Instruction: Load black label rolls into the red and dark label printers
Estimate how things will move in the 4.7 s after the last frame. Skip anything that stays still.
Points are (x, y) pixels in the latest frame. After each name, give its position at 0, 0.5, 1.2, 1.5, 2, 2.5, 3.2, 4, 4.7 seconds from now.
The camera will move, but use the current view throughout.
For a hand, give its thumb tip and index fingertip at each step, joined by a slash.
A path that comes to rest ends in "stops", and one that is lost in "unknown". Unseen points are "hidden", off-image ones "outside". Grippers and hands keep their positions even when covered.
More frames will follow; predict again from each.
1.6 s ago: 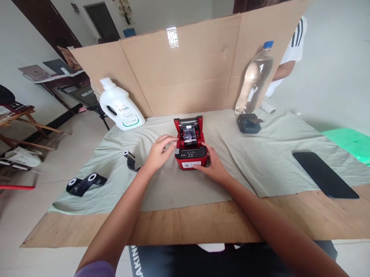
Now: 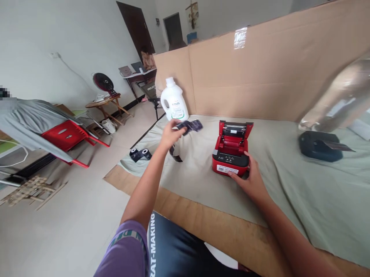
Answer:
black label roll: (186, 126) (160, 140) stops
black label roll: (173, 152) (173, 152) (182, 150) (195, 136) (228, 155) (231, 157) (229, 161) (228, 164) (229, 165)
left hand: (186, 129)/(182, 126) (161, 146)/(157, 145) (179, 147)/(179, 141) (187, 134)/(188, 128) (230, 149)/(236, 144) (233, 145)/(240, 144) (218, 166)/(228, 166) (217, 169)/(227, 169) (218, 170)/(228, 168)
right hand: (230, 171)/(244, 151) (228, 171)/(244, 150) (230, 171)/(244, 151) (231, 171)/(244, 151) (232, 172)/(244, 152) (231, 173)/(244, 151) (253, 131)/(254, 124) (246, 146)/(242, 141) (245, 146)/(245, 134)

